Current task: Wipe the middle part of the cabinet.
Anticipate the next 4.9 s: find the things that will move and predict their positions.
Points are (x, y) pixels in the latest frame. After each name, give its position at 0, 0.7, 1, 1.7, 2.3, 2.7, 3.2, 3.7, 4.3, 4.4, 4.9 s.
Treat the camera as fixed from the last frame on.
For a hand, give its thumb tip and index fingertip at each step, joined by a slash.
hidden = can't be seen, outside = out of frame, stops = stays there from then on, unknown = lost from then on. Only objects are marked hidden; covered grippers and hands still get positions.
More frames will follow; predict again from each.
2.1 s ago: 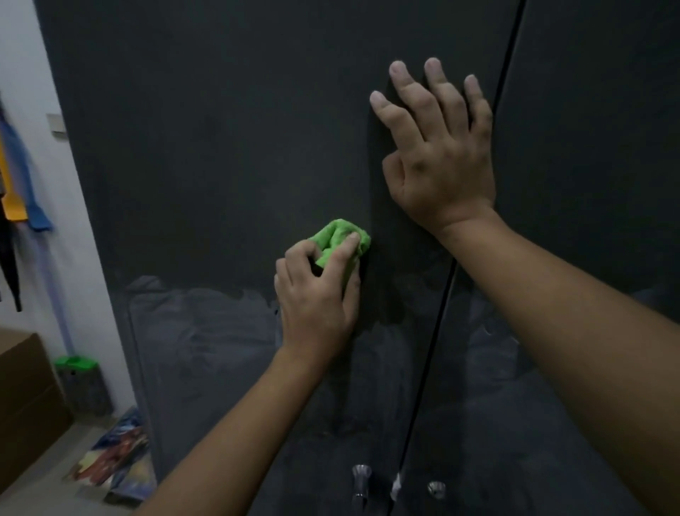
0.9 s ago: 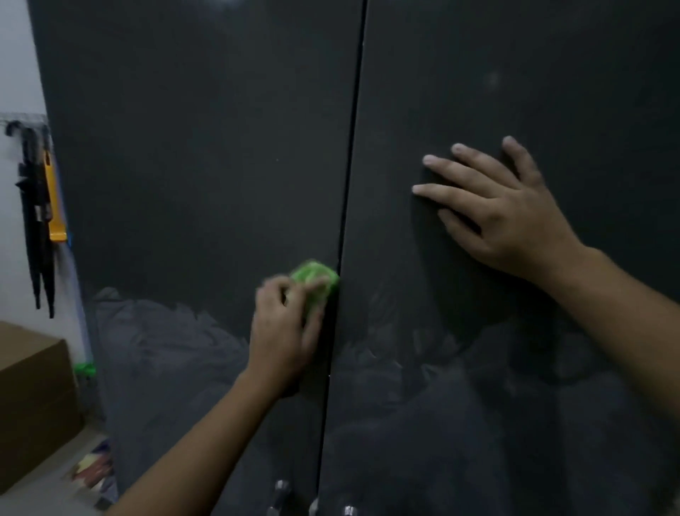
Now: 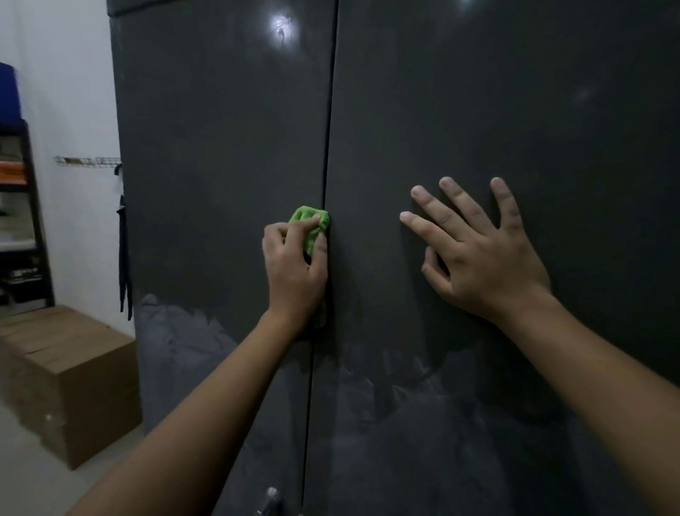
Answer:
green and gray cleaning cloth: (309, 229) (332, 290) (399, 326) (474, 316) (608, 388) outside outside outside outside outside outside
left hand: (317, 237)/(314, 223) (341, 298)/(336, 280) (409, 346)/(407, 314) (493, 339)/(485, 305) (623, 427)/(638, 386) outside outside outside outside outside (643, 3)/outside
right hand: (433, 244)/(414, 204) (431, 250)/(416, 209) (431, 254)/(416, 208) (646, 284)/(604, 243) outside outside outside outside outside outside outside

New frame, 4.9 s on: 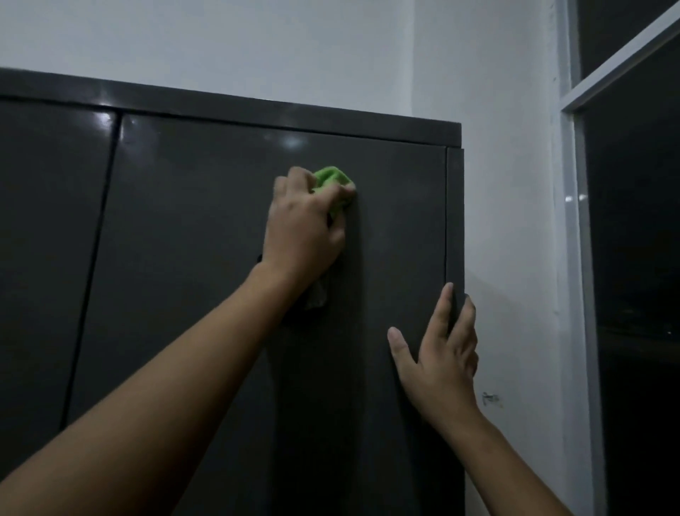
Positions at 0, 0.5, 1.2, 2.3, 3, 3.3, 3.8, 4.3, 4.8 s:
green and gray cleaning cloth: (330, 187) (264, 413) outside outside outside outside outside outside outside
left hand: (340, 207)/(345, 185) (269, 446)/(294, 417) outside outside outside outside outside outside outside
right hand: (392, 327)/(455, 281) (315, 367)/(316, 299) outside outside outside outside outside outside outside

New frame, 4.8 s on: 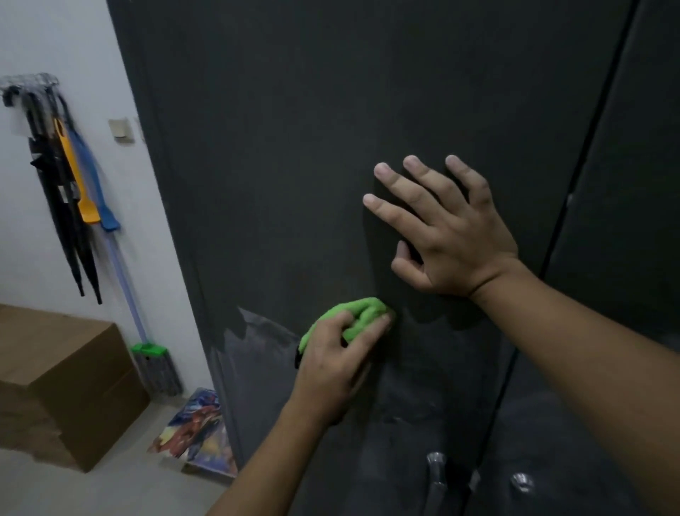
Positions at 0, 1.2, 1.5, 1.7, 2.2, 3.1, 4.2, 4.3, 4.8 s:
green and gray cleaning cloth: (344, 322) (307, 288) (310, 291) (320, 296) (434, 356) (476, 316) outside (678, 335) (562, 352)
left hand: (374, 338)/(383, 310) (322, 299)/(318, 272) (328, 300)/(322, 271) (338, 305)/(333, 275) (461, 381)/(482, 348) (503, 327)/(503, 292) outside outside (590, 373)/(568, 330)
right hand: (402, 237)/(375, 186) (400, 227)/(375, 189) (400, 228)/(374, 188) (400, 228)/(375, 186) (405, 234)/(377, 190) (598, 227)/(556, 208) outside outside outside

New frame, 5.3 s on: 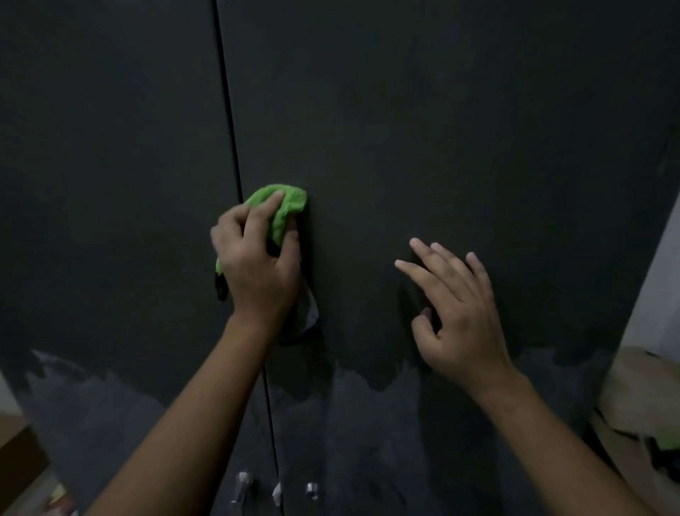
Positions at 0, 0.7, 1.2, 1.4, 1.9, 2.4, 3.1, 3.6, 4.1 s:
green and gray cleaning cloth: (270, 218) (464, 289) (584, 310) (593, 372) (509, 358) (543, 375) (426, 386) (337, 397) (400, 413)
left hand: (285, 226)/(273, 197) (489, 329)/(497, 286) (568, 337)/(591, 289) (510, 338)/(554, 305) (439, 360)/(471, 340) (314, 354)/(341, 318) (270, 382)/(287, 343) (285, 384)/(293, 342) (305, 387)/(306, 348)
right hand: (429, 311)/(402, 259) (518, 340)/(496, 277) (549, 344)/(576, 294) (596, 388)/(596, 354) (511, 367)/(512, 341) (546, 385)/(559, 350) (430, 401)/(426, 363) (333, 401)/(317, 393) (409, 418)/(389, 406)

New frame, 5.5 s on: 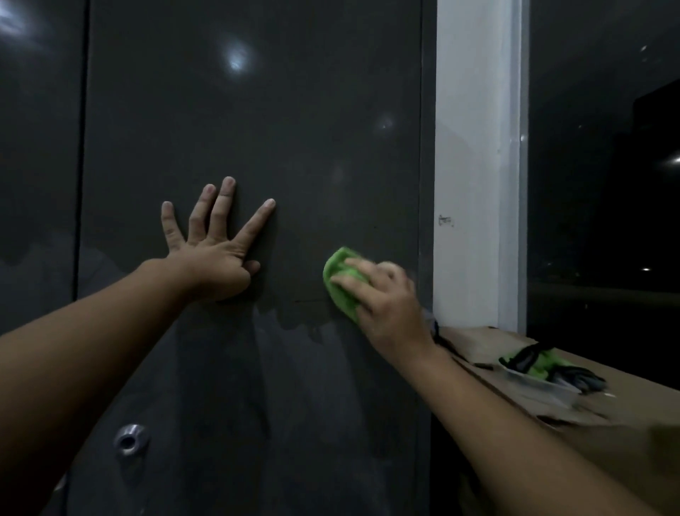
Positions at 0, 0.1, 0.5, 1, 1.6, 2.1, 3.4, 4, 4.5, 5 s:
green and gray cleaning cloth: (348, 285) (348, 314) (416, 278) (434, 282) (387, 301) (335, 315) (229, 316) (187, 281) (165, 274) (169, 223)
left hand: (261, 267)/(270, 200) (259, 267)/(270, 201) (267, 275)/(270, 203) (268, 272)/(267, 203) (267, 272)/(267, 204) (266, 270)/(266, 203) (245, 332)/(222, 311) (187, 316)/(198, 269) (176, 309)/(161, 269) (179, 250)/(161, 212)
right hand: (357, 296)/(338, 275) (356, 328)/(338, 310) (422, 289)/(404, 248) (442, 293)/(427, 253) (401, 314)/(379, 282) (347, 319)/(327, 302) (246, 326)/(233, 300) (272, 282)/(258, 243) (278, 281)/(267, 242) (280, 283)/(269, 242)

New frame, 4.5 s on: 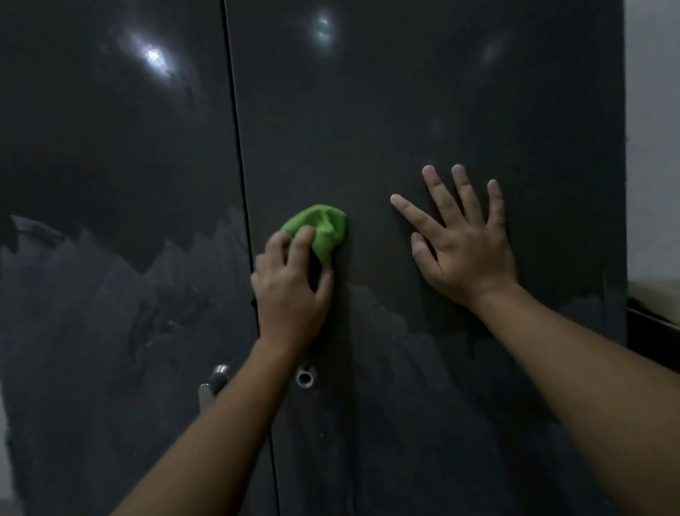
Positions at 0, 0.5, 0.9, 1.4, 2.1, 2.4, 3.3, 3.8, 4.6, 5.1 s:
green and gray cleaning cloth: (314, 234) (312, 186) (366, 207) (266, 239) (303, 286) (304, 302) (375, 309) (361, 312) (443, 423) (393, 287)
left hand: (328, 264)/(310, 230) (323, 210)/(304, 177) (373, 238)/(366, 195) (275, 265)/(259, 232) (295, 307)/(299, 273) (304, 340)/(301, 296) (377, 340)/(374, 299) (357, 342)/(358, 303) (438, 451)/(457, 414) (401, 317)/(391, 275)
right hand: (418, 232)/(403, 191) (420, 233)/(404, 191) (423, 237)/(404, 200) (425, 243)/(404, 200) (423, 244)/(404, 199) (422, 247)/(406, 198) (421, 255)/(406, 201) (424, 254)/(407, 204) (427, 242)/(407, 208) (539, 329)/(494, 294)

